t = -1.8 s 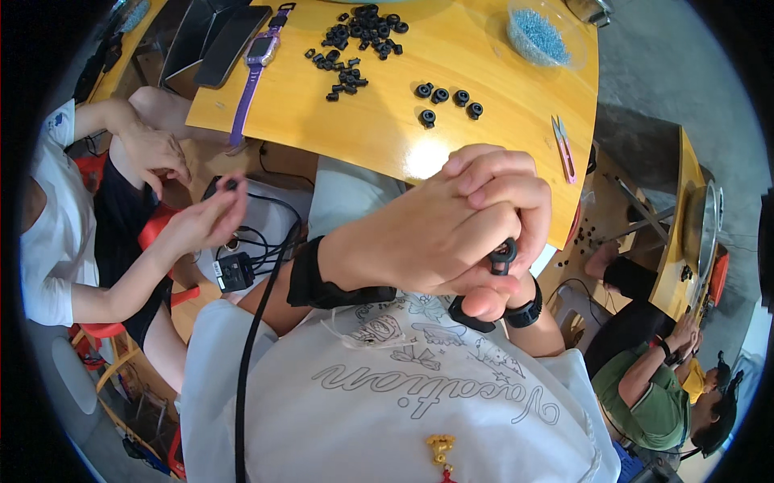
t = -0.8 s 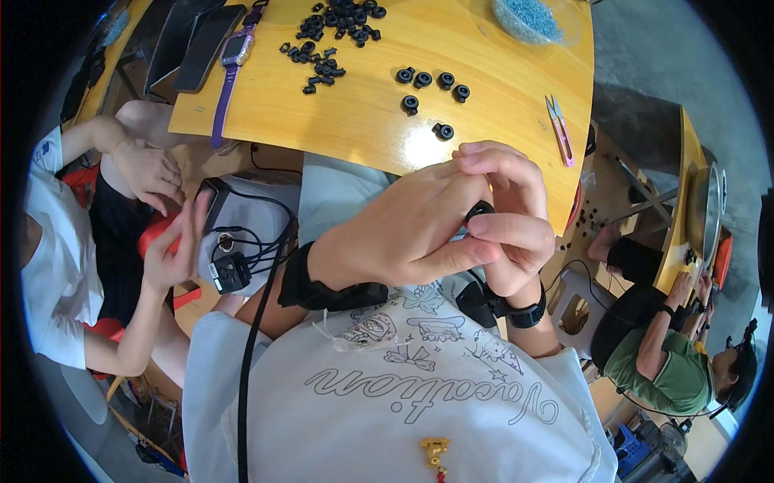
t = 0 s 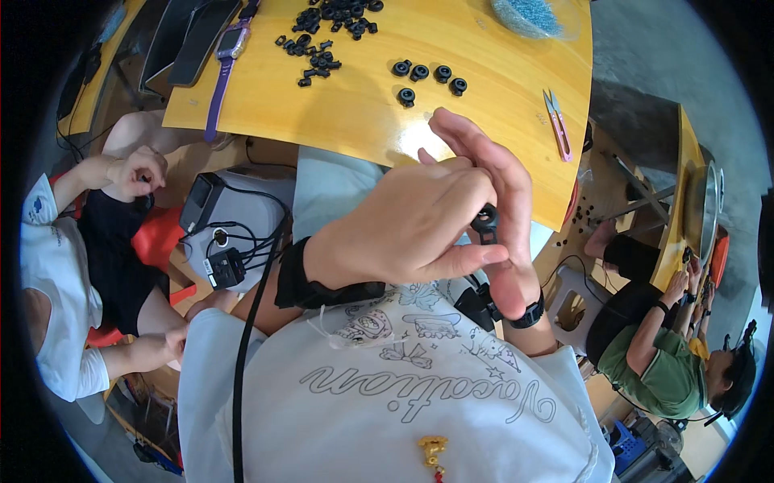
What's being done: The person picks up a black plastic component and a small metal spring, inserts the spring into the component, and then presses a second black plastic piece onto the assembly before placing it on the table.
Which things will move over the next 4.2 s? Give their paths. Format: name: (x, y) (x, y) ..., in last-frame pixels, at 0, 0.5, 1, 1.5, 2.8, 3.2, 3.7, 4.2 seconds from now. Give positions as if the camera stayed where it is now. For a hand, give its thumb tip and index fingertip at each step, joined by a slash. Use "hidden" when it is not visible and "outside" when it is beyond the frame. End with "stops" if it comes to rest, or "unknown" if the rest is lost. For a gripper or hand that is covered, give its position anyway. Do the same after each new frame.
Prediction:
black plastic cord lock: (485, 222) (484, 221) (470, 148) (458, 100) stops
round black plastic housing: hidden hidden hidden hidden hidden hidden (447, 129) (469, 155)
left hand: (500, 265)/(474, 214) (491, 237)/(478, 208) (443, 111)/(451, 77) (320, 72)/(289, 51) (284, 32)/(289, 42) (309, 35)/(292, 32) (466, 127)/(443, 125) (485, 189)/(467, 147)
right hand: (505, 329)/(479, 136) (497, 249)/(448, 176) (504, 70)/(511, 49) (481, 32)/(477, 27) (459, 107)/(436, 96) (464, 128)/(453, 104) (458, 154)/(456, 113) (515, 172)/(533, 155)

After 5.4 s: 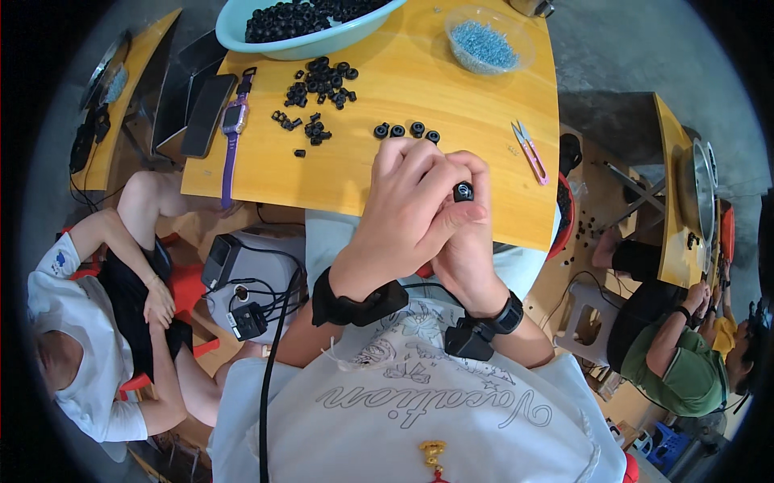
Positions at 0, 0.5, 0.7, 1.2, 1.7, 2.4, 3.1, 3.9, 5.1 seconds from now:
round black plastic housing: (463, 192) (454, 183) (443, 182) (471, 210) (465, 211) (459, 208) (459, 209) (458, 216) (450, 201)
small metal spring: (464, 190) (454, 181) (443, 183) hidden hidden hidden hidden hidden hidden
small black plastic plunger: hidden hidden (489, 179) (497, 205) (484, 208) (476, 213) (472, 213) (470, 226) hidden
left hand: (486, 218)/(468, 181) (469, 198)/(453, 174) (451, 206)/(438, 175) (478, 236)/(461, 202) (469, 237)/(447, 204) (459, 233)/(444, 200) (454, 228)/(448, 200) (451, 220)/(456, 200) (458, 226)/(460, 196)
right hand: (428, 197)/(443, 162) (446, 181)/(461, 159) (487, 189)/(499, 165) (491, 219)/(508, 202) (479, 221)/(490, 206) (477, 224)/(486, 213) (472, 226)/(482, 218) (472, 240)/(483, 238) (463, 228)/(465, 211)

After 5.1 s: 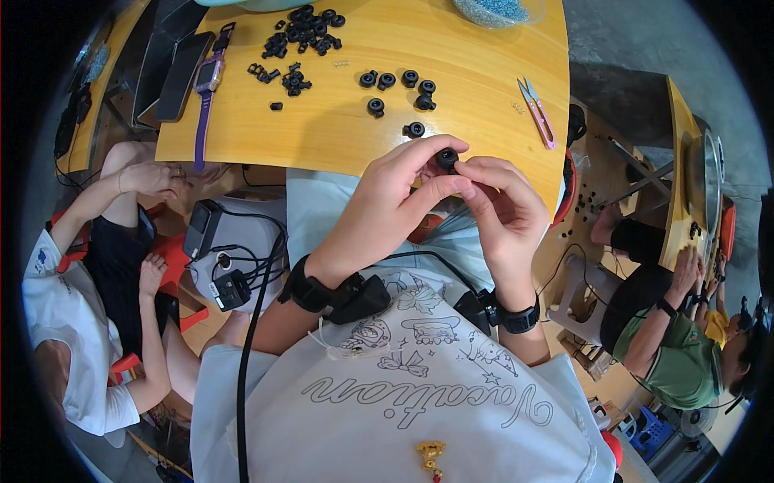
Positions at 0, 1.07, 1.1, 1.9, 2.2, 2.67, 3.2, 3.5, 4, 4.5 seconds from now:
round black plastic housing: (446, 158) (447, 173) (445, 171) (469, 207) (483, 209) (484, 205) (475, 176) (446, 113) (436, 92) (399, 94)
small metal spring: hidden hidden hidden hidden hidden hidden (482, 176) (451, 110) (440, 90) (402, 93)
small black plastic plunger: hidden (450, 186) (450, 184) hidden hidden hidden (491, 197) hidden hidden hidden
left hand: (455, 187)/(457, 154) (446, 197)/(458, 155) (446, 197)/(458, 155) (480, 233)/(491, 199) (476, 229)/(503, 207) (479, 222)/(501, 203) (464, 202)/(477, 162) (447, 134)/(447, 112) (441, 101)/(442, 89) (403, 111)/(408, 94)
right hand: (460, 189)/(463, 169) (463, 182)/(473, 156) (464, 183)/(476, 151) (455, 244)/(449, 160) (437, 247)/(464, 163) (429, 221)/(467, 156) (428, 250)/(489, 137) (455, 123)/(452, 101) (473, 96)/(459, 79) (467, 186)/(451, 175)

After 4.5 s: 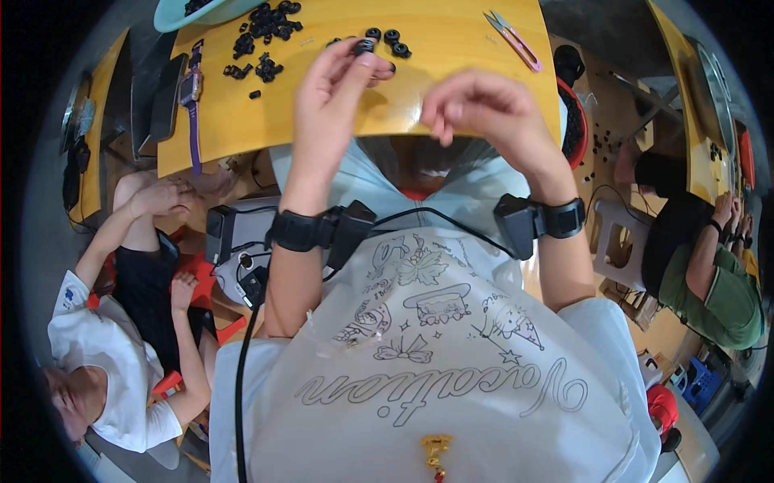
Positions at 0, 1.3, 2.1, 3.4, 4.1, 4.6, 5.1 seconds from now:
round black plastic housing: (364, 47) (239, 125) (252, 128) (259, 111) (324, 81) (363, 63) (368, 68)
small metal spring: (366, 46) (237, 126) (253, 128) (261, 109) (325, 79) hidden hidden
small black plastic plunger: hidden hidden hidden hidden hidden (382, 57) (395, 65)
left hand: (371, 60)/(373, 46) (246, 124)/(236, 116) (262, 134)/(252, 115) (264, 125)/(260, 100) (328, 99)/(327, 65) (364, 87)/(353, 51) (368, 90)/(353, 56)
right hand: (452, 113)/(433, 106) (349, 111)/(342, 111) (379, 157)/(364, 154) unknown

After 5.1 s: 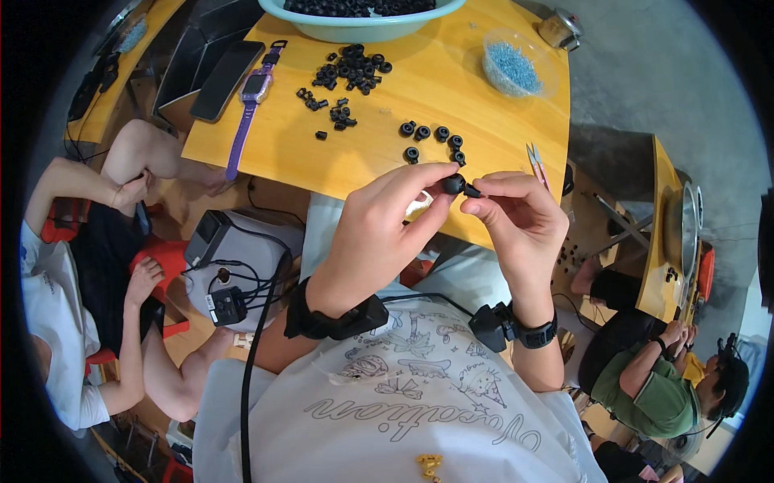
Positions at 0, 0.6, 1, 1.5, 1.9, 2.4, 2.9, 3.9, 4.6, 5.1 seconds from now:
round black plastic housing: (453, 184) (455, 186) (461, 192) (466, 194) (467, 192) (482, 207) (476, 204) (469, 204) (492, 225) (486, 211)
small black plastic plunger: (473, 191) (478, 194) (473, 198) (476, 201) (478, 209) (482, 220) (474, 217) (470, 219) (491, 237) (485, 223)
left hand: (444, 200)/(448, 170) (447, 202)/(451, 171) (452, 205)/(459, 175) (471, 220)/(468, 181) (473, 214)/(470, 177) (476, 230)/(493, 191) (473, 230)/(480, 186) (478, 232)/(476, 198) (478, 241)/(495, 217) (487, 236)/(495, 212)
right hand: (470, 206)/(480, 187) (475, 205)/(485, 193) (471, 208)/(482, 197) (478, 212)/(487, 202) (482, 214)/(482, 201) (493, 212)/(490, 191) (486, 214)/(489, 194) (476, 246)/(499, 174) (443, 240)/(472, 198) (472, 250)/(467, 179)

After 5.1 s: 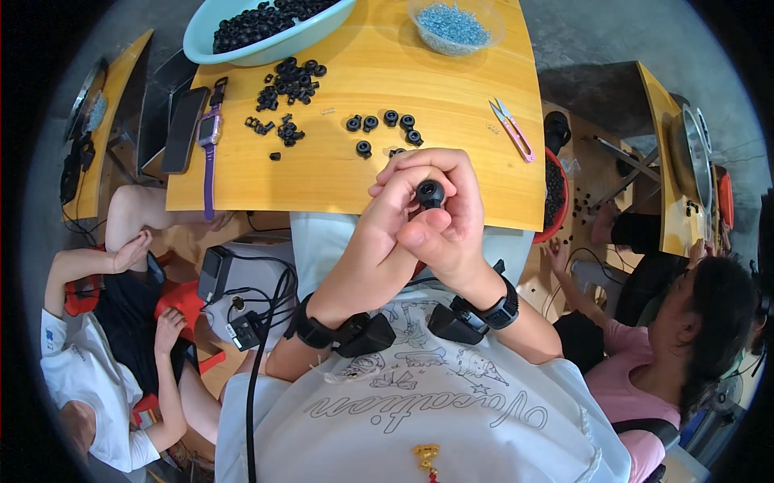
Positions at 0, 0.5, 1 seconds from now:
round black plastic housing: (429, 192) (423, 194) (414, 184)
left hand: (442, 218)/(445, 189) (431, 216)/(439, 193) (421, 203)/(430, 182)
right hand: (405, 244)/(406, 162) (383, 213)/(407, 167) (383, 197)/(392, 163)

